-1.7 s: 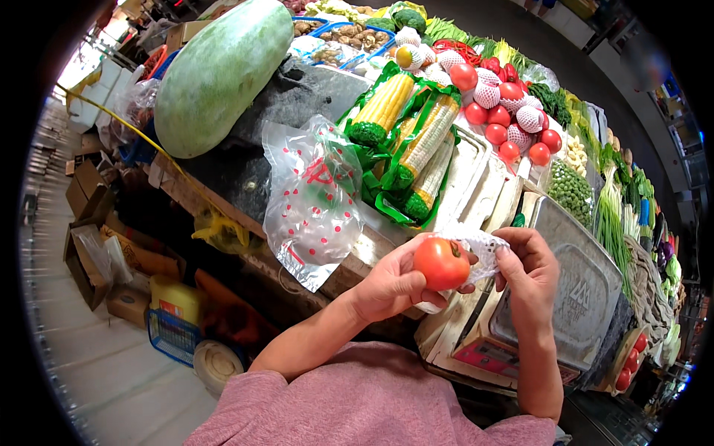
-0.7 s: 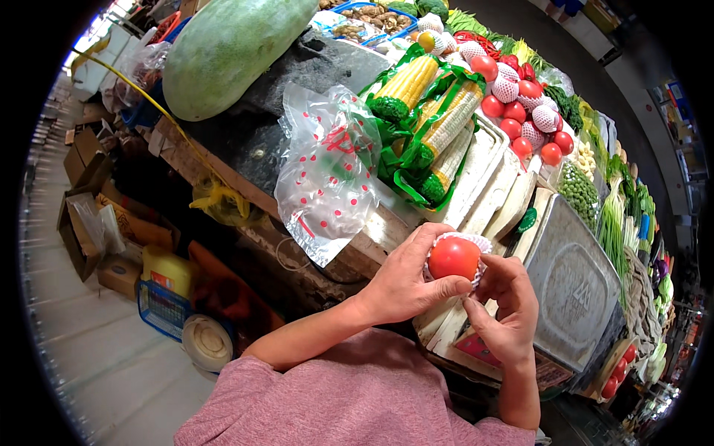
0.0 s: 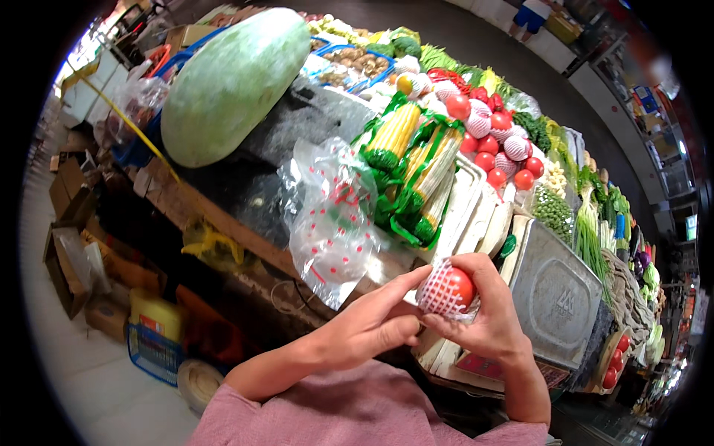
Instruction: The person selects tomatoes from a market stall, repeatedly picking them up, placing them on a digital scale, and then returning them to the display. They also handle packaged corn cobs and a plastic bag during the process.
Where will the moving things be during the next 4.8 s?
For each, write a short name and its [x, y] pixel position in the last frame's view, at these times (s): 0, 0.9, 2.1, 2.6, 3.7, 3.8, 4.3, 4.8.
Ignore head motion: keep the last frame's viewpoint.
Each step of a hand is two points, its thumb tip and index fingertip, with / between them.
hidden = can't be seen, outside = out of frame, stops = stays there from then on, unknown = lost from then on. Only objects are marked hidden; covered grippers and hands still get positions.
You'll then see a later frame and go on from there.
medium red tomato: [451, 289] [486, 172] hidden [461, 151] stops
white foam net sleeve: [440, 290] [481, 172] hidden [460, 161] hidden hidden hidden hidden
large red tomato: hidden [421, 111] [416, 119] [498, 142] [467, 280] [440, 298] [393, 333] [391, 337]
left hand: [419, 329]/[426, 269] [363, 120]/[367, 128] [365, 125]/[370, 129] [364, 119]/[368, 125] [353, 350]/[355, 245] [398, 357]/[386, 260] [394, 344]/[388, 287] [370, 342]/[381, 295]
right hand: [428, 320]/[450, 264] [485, 185]/[483, 166] [418, 145]/[416, 114] [517, 132]/[495, 140] [446, 319]/[487, 244] [423, 332]/[468, 263] [379, 374]/[420, 293] [392, 364]/[423, 295]

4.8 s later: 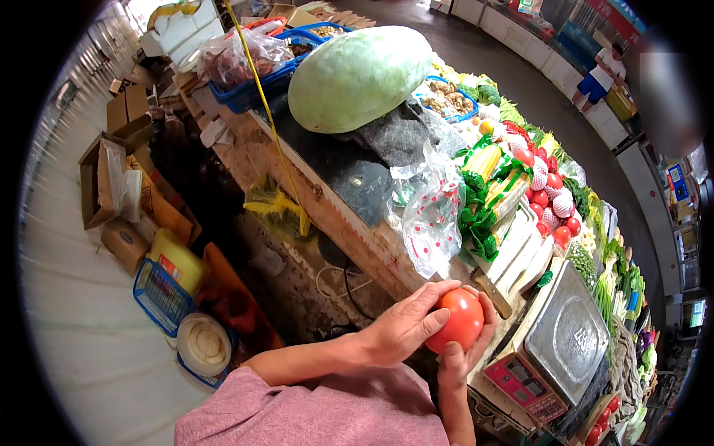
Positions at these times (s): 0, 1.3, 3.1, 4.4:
large red tomato: [454, 320] [543, 276] [531, 211] [531, 211]
white foam net sleeve: hidden hidden [490, 174] [506, 168]
left hand: [443, 315]/[454, 283] [450, 112]/[450, 119] [463, 141]/[457, 146] [509, 175]/[520, 172]
right hand: [453, 341]/[483, 293] [518, 296]/[552, 254] [503, 183]/[512, 181] [531, 188]/[565, 183]

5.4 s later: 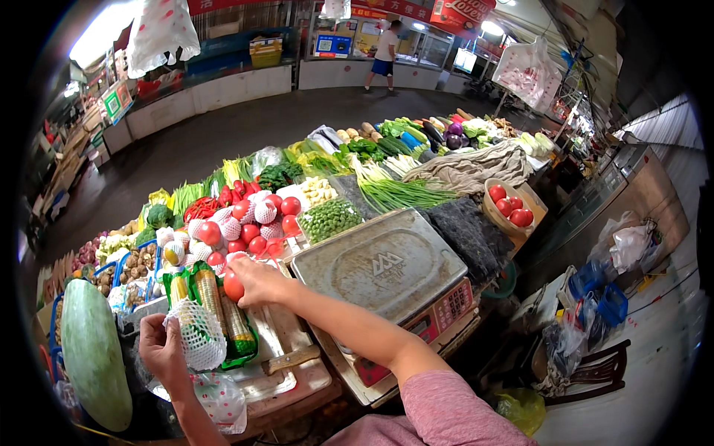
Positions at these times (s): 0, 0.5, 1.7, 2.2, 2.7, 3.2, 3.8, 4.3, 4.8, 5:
large red tomato: [235, 283] [232, 281] [259, 338] [242, 368] [230, 370] [220, 358] [240, 241] [222, 249] stops
white foam net sleeve: [197, 333] [205, 321] [265, 342] [234, 352] [230, 361] [233, 368] [240, 244] [225, 253] [221, 247] [221, 247]
left hand: [169, 317]/[166, 322] [180, 316]/[174, 319] [263, 377]/[250, 366] [200, 370]/[238, 339] [200, 378]/[227, 341] [201, 389]/[206, 339] [152, 308]/[154, 312] [157, 314]/[157, 316] stops
right hand: [241, 305]/[237, 271] [260, 275]/[233, 259] [265, 370]/[275, 298] [263, 348]/[260, 329] [282, 356]/[268, 340] [248, 391]/[196, 324] [251, 252]/[229, 229] [235, 261]/[211, 243] [274, 242]/[282, 233] [276, 256]/[282, 242]

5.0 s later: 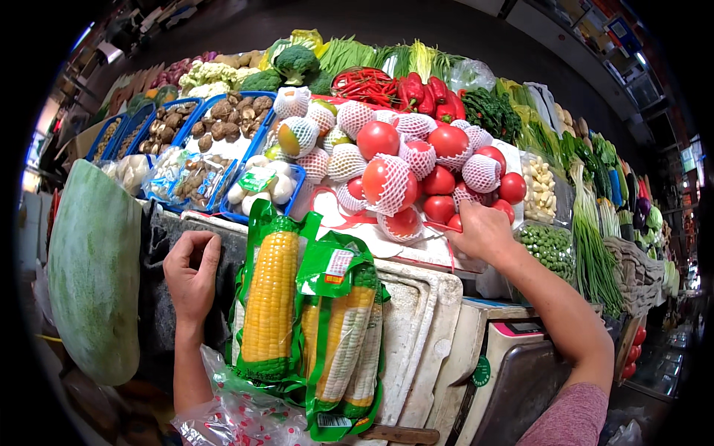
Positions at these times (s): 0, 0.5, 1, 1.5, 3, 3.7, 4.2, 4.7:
round red tomato: [502, 212] [502, 212] [502, 212] [502, 212] [595, 370] outside [564, 413] [570, 411]
left hand: [214, 239]/[213, 242] [215, 241]/[213, 243] [213, 240]/[212, 242] [213, 241]/[212, 242] [221, 217]/[218, 221] [225, 198]/[219, 201] [203, 198]/[198, 203] [195, 199]/[192, 197]
right hand: [447, 232]/[466, 217] [455, 229]/[456, 211] [463, 200]/[455, 223] [522, 188]/[530, 191] [622, 359]/[601, 338] outside/[584, 431] [539, 426]/[579, 394] [548, 423]/[573, 403]

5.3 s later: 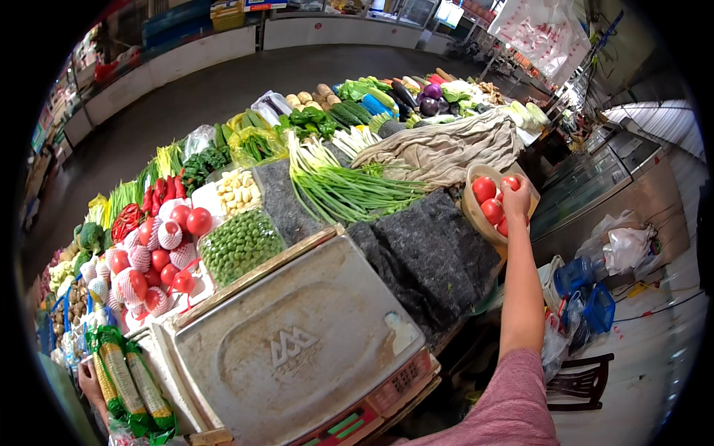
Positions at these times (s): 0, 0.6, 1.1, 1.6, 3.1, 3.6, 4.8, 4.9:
round red tomato: [510, 186] [477, 175] [474, 176] hidden hidden hidden hidden hidden
tomato wrapped in white foam net: [170, 234] [170, 234] [170, 234] [170, 234] [172, 199] [166, 219] stops
left hand: [87, 362]/[85, 360] [78, 363]/[76, 365] [75, 370]/[74, 372] [77, 380]/[76, 383] [87, 367]/[90, 375] stops
right hand: [504, 180]/[514, 175] [489, 176]/[486, 174] [476, 168]/[488, 169] [474, 166]/[484, 164] [169, 201]/[180, 187] [169, 218]/[173, 202] [162, 216]/[173, 209] [163, 218]/[174, 208]

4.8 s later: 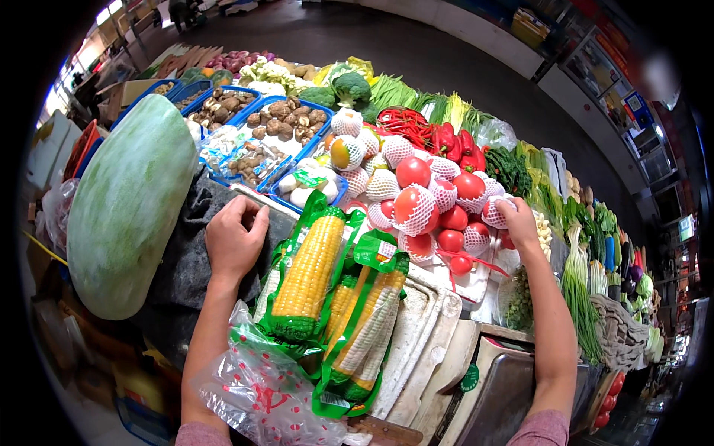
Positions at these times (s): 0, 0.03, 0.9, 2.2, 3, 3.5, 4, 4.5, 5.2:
small red tomato: [461, 263] [461, 263] [461, 263] [461, 263] [457, 262] [454, 262] [464, 239] [472, 237] [458, 264]
small red tomato: [451, 241] [451, 241] [451, 241] [467, 228] [446, 224] [441, 239] stops
right hand: [496, 201]/[496, 200] [494, 203]/[497, 201] [456, 249]/[461, 245] [458, 243]/[473, 224] [432, 249]/[442, 239] [455, 278]/[456, 251] [469, 243]/[457, 227] [475, 214]/[458, 233] [490, 253]/[492, 250]

